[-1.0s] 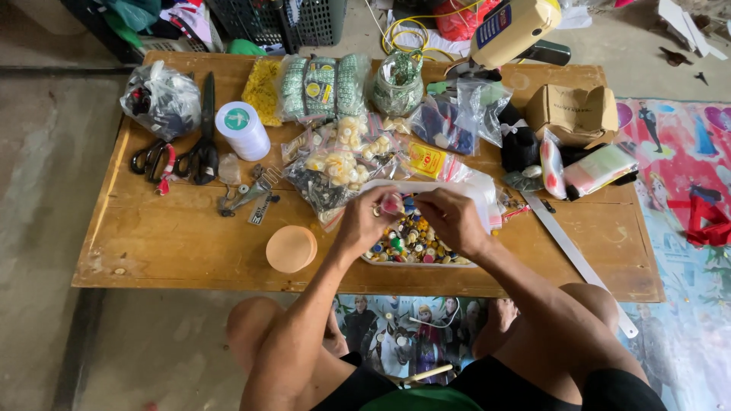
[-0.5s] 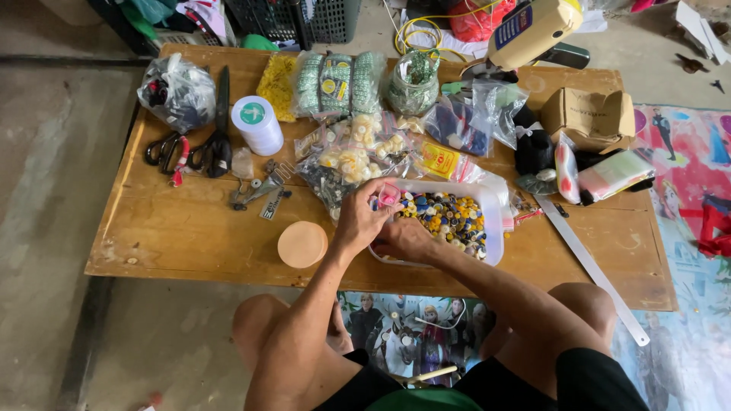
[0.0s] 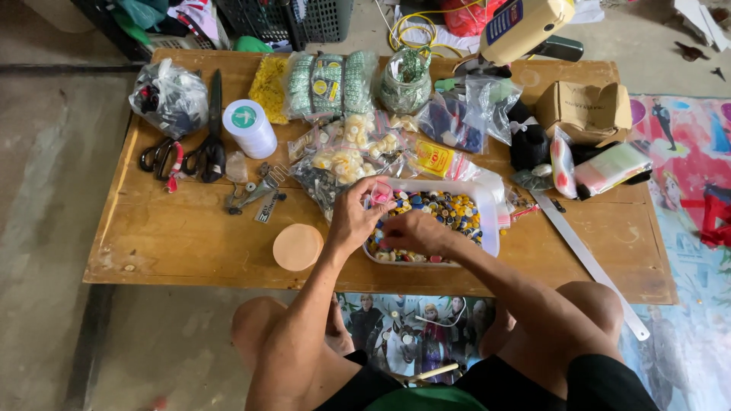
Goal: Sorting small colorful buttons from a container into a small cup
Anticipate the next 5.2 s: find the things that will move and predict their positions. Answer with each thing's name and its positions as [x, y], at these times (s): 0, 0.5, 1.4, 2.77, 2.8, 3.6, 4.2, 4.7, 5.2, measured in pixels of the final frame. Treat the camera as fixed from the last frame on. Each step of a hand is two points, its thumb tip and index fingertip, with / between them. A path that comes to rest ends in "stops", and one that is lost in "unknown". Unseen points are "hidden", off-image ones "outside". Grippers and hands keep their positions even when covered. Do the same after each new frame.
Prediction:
small clear cup with pink buttons: [379, 195] [395, 202] [380, 193] [393, 201] [394, 201] [376, 191] [383, 196] [373, 189] [370, 188]
left hand: [396, 202]/[389, 178] [409, 213]/[403, 189] [396, 203]/[387, 178] [408, 214]/[402, 190] [409, 214]/[403, 191] [390, 201]/[382, 177] [396, 206]/[391, 186] [390, 201]/[379, 178] [387, 200]/[377, 176]
right hand: [387, 246]/[392, 241] [404, 201]/[405, 194] [393, 223]/[392, 218] [423, 198]/[419, 193] [425, 198]/[422, 193] [400, 208]/[399, 203] [403, 187]/[401, 185] [411, 190]/[408, 187] [406, 206]/[400, 204]

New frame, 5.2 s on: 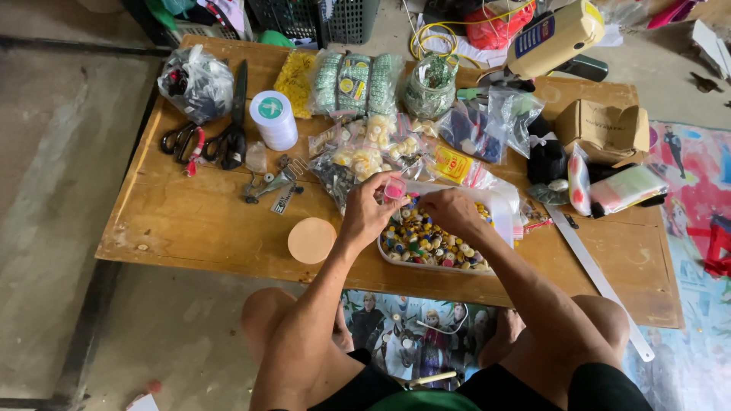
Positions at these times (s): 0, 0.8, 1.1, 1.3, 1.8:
small clear cup with pink buttons: [393, 188] [395, 192] [395, 191] [396, 192] [411, 209]
left hand: [408, 202]/[400, 177] [411, 202]/[404, 178] [412, 202]/[405, 179] [411, 203]/[406, 181] [426, 218]/[424, 193]

